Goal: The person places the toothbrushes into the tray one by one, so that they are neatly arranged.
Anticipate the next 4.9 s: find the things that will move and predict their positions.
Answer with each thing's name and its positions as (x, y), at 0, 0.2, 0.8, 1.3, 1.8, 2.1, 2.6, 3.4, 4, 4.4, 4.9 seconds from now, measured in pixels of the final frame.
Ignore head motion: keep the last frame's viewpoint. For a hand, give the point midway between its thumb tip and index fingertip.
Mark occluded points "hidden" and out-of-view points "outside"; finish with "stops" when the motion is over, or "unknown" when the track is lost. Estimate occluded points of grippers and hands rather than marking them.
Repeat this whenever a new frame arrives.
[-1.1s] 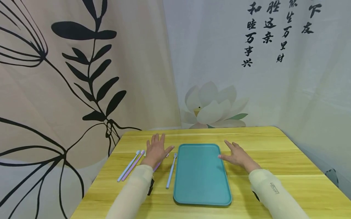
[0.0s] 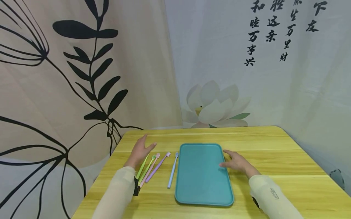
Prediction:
light blue toothbrush: (130, 166) (130, 166) (130, 166) (130, 166) (130, 166) (130, 166) (130, 166) (130, 166) (130, 164) (128, 162) (132, 152)
left hand: (148, 138) (144, 139) (136, 142) (130, 148) (126, 156) (126, 158) (127, 161) (128, 162) (129, 162) (127, 160) (130, 150)

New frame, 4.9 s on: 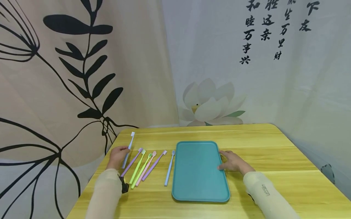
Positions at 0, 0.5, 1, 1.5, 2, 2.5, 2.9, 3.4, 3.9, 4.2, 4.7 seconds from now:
light blue toothbrush: (128, 151) (141, 142) (157, 140) (170, 140) (182, 142) (192, 145) (198, 147) (203, 150) (207, 155) (209, 157) (211, 159)
left hand: (126, 148) (140, 140) (156, 138) (169, 139) (180, 141) (190, 143) (196, 145) (201, 148) (205, 152) (207, 155) (208, 154)

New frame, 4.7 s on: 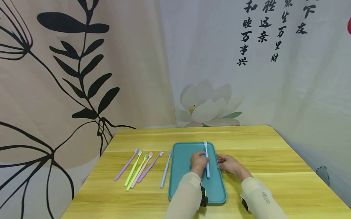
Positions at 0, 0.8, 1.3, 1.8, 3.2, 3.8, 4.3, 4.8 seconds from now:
left hand: (204, 156) (205, 159) (205, 159) (205, 160) (188, 141) (168, 136) (148, 138) (131, 146)

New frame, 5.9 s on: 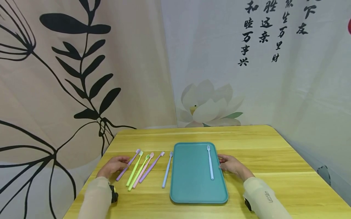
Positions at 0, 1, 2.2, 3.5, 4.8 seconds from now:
purple toothbrush: (128, 165) (129, 164) (129, 155) (146, 146) (173, 148)
left hand: (126, 162) (128, 161) (127, 154) (145, 143) (172, 144)

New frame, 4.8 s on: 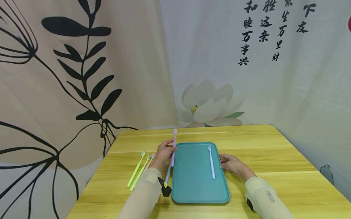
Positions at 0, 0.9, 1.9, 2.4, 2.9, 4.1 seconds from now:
purple toothbrush: (174, 148) (192, 154) (202, 160) (203, 162) (204, 164) (207, 162)
left hand: (173, 144) (190, 150) (200, 156) (201, 159) (201, 161) (204, 162)

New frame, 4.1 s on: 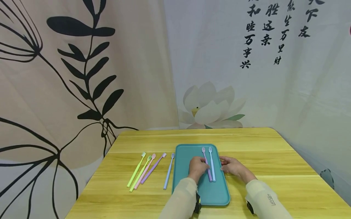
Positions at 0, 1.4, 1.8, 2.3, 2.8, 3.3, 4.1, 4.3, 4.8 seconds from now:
left hand: (204, 164) (205, 162) (203, 159) (197, 154) (188, 147) (177, 143) (154, 142) (147, 143) (135, 148)

